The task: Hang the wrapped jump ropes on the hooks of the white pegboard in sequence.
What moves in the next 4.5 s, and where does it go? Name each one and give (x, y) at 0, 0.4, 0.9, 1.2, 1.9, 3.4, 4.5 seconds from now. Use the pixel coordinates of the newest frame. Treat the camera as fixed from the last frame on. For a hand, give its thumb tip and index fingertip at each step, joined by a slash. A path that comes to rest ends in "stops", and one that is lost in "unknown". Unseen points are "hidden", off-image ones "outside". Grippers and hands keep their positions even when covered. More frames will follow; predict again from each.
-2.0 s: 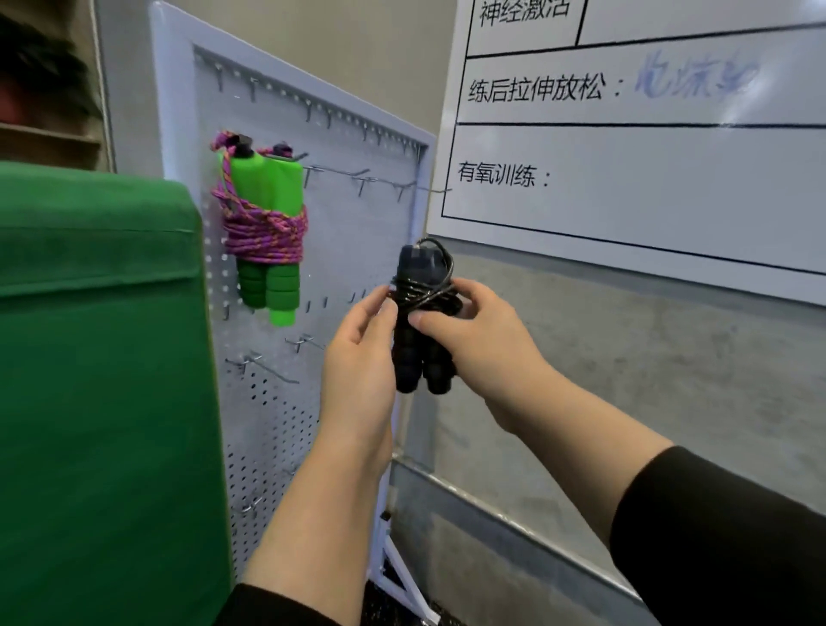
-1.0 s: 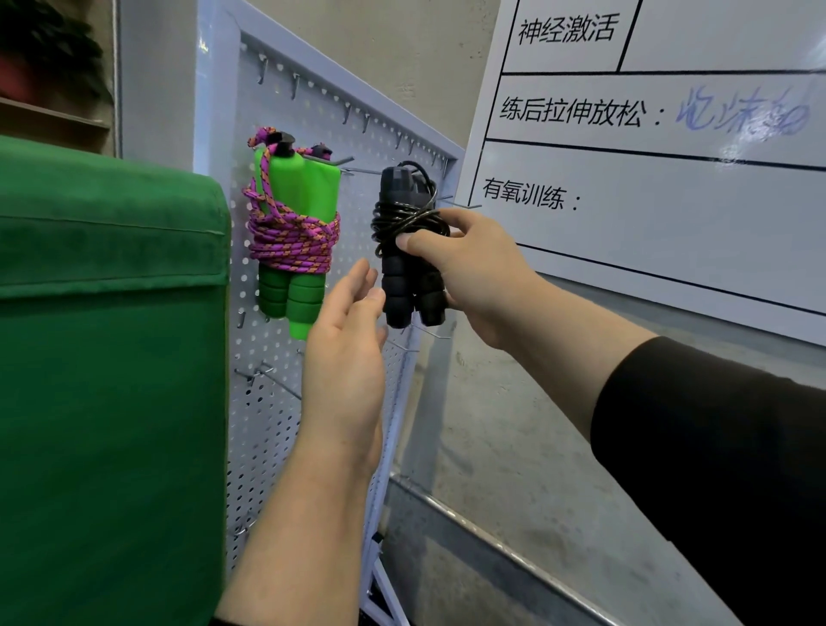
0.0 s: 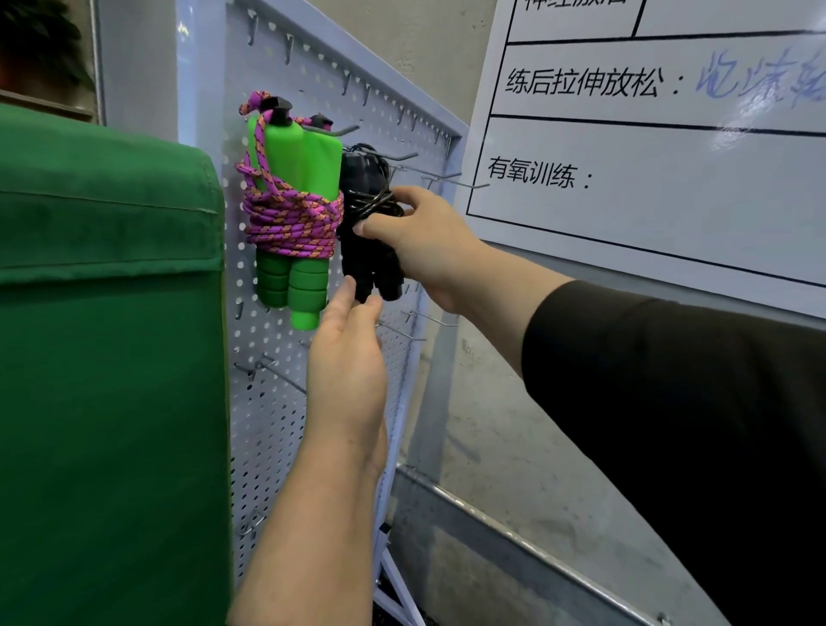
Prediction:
black wrapped jump rope: (369, 222) (350, 234) stops
black wrapped jump rope: hidden hidden outside outside outside (472, 265) (410, 232)
left hand: (369, 304)/(348, 274) (359, 309)/(380, 297) (521, 545)/(531, 561) outside outside (463, 272)/(467, 231) (424, 271)/(408, 236)
right hand: (359, 228)/(380, 201) (413, 258)/(441, 248) (590, 621)/(585, 617) outside outside (489, 244)/(469, 238) (428, 223)/(418, 225)

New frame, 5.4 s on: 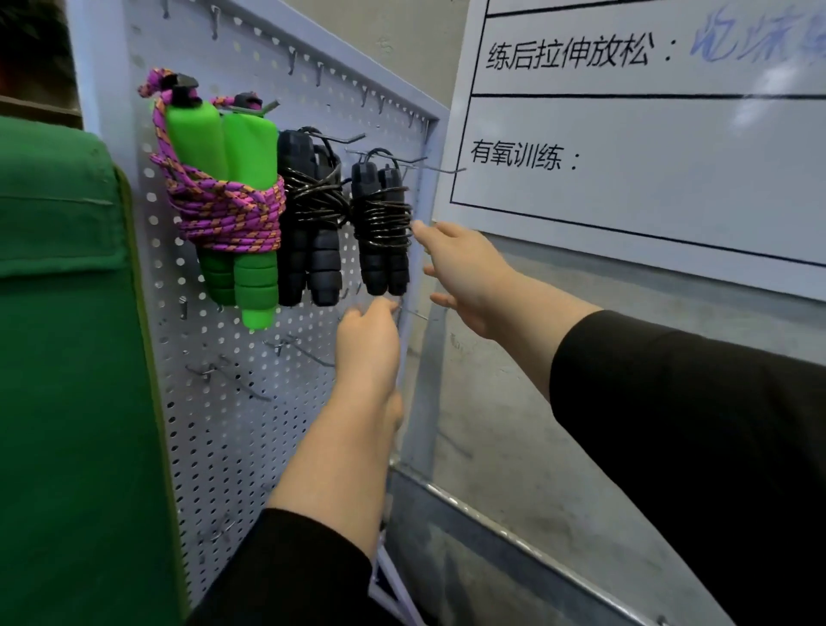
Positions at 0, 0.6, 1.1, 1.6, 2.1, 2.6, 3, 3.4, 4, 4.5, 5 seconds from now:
black wrapped jump rope: hidden outside outside outside outside outside (571, 535) (507, 428) (477, 334) (473, 221) (469, 215)
left hand: (392, 308)/(388, 300) (509, 580)/(522, 591) outside outside outside outside (567, 515)/(562, 495) (470, 417)/(514, 416) (428, 320)/(448, 313) (381, 273)/(403, 274) (366, 281)/(388, 283)
right hand: (416, 224)/(426, 232) outside outside outside outside outside (579, 547)/(584, 495) (477, 448)/(519, 394) (462, 338)/(485, 301) (459, 220)/(484, 192) (456, 211)/(481, 185)

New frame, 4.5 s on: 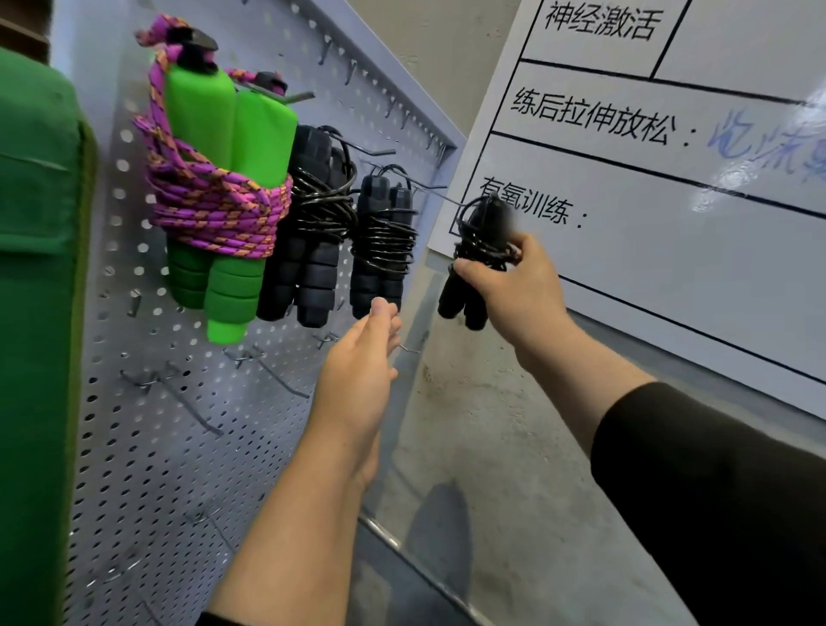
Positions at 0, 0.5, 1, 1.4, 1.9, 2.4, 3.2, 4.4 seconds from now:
black wrapped jump rope: (479, 261) (474, 253) (439, 249) (430, 235) (427, 255) stops
left hand: (377, 300)/(397, 303) (358, 305)/(379, 309) (358, 308)/(378, 311) (366, 310)/(382, 315) (425, 338)/(442, 373) outside outside outside
right hand: (466, 258)/(495, 233) (463, 247)/(491, 225) (423, 245)/(449, 228) (409, 241)/(432, 223) (499, 447)/(506, 429) outside outside outside

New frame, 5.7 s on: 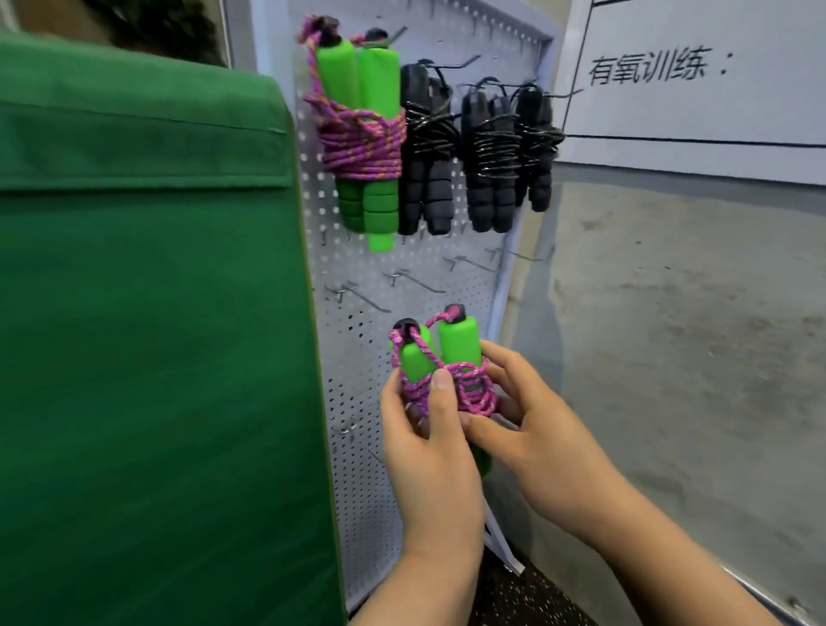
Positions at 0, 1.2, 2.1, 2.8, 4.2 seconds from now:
green jump rope with pink cord: (445, 387) (361, 337) (358, 344) stops
left hand: (433, 374)/(419, 359) (365, 371)/(340, 339) (565, 554)/(578, 570) outside outside
right hand: (454, 417)/(460, 347) (369, 352)/(375, 297) (611, 622)/(604, 608) outside outside

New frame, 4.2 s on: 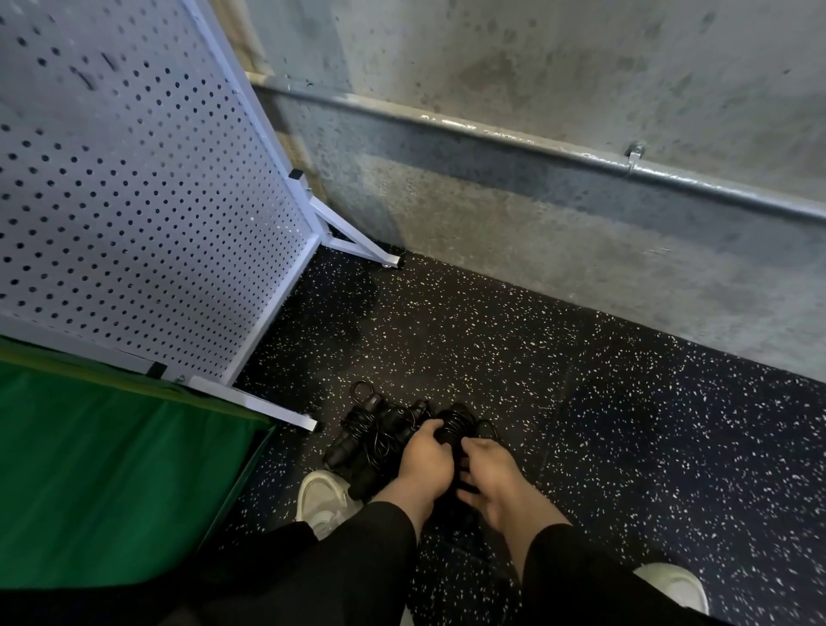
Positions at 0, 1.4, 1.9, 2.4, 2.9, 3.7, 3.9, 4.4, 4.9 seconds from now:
black wrapped jump rope: (453, 439) outside hidden outside outside outside stops
black wrapped jump rope: (466, 486) (466, 486) (466, 486) (466, 486) (466, 486) (466, 486) (466, 486) (466, 486) (484, 451)
left hand: (441, 444)/(441, 420) outside unknown
right hand: (465, 443)/(460, 442) (137, 31)/outside unknown

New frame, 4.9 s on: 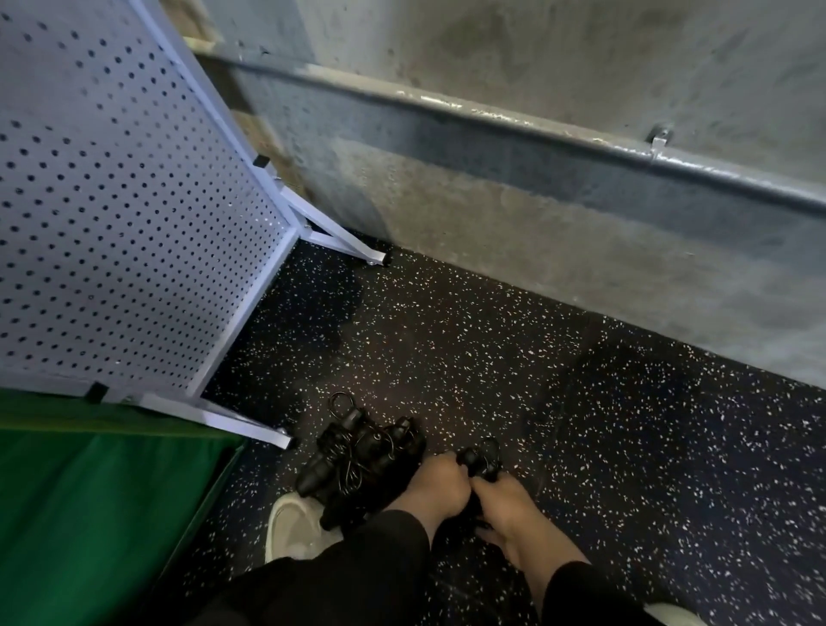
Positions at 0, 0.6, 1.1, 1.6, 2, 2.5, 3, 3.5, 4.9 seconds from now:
black wrapped jump rope: (472, 478) (482, 321) hidden hidden hidden hidden hidden hidden outside
left hand: (458, 465)/(456, 472) (458, 309)/(461, 292) outside unknown
right hand: (468, 479)/(471, 480) (469, 311)/(496, 265) outside unknown

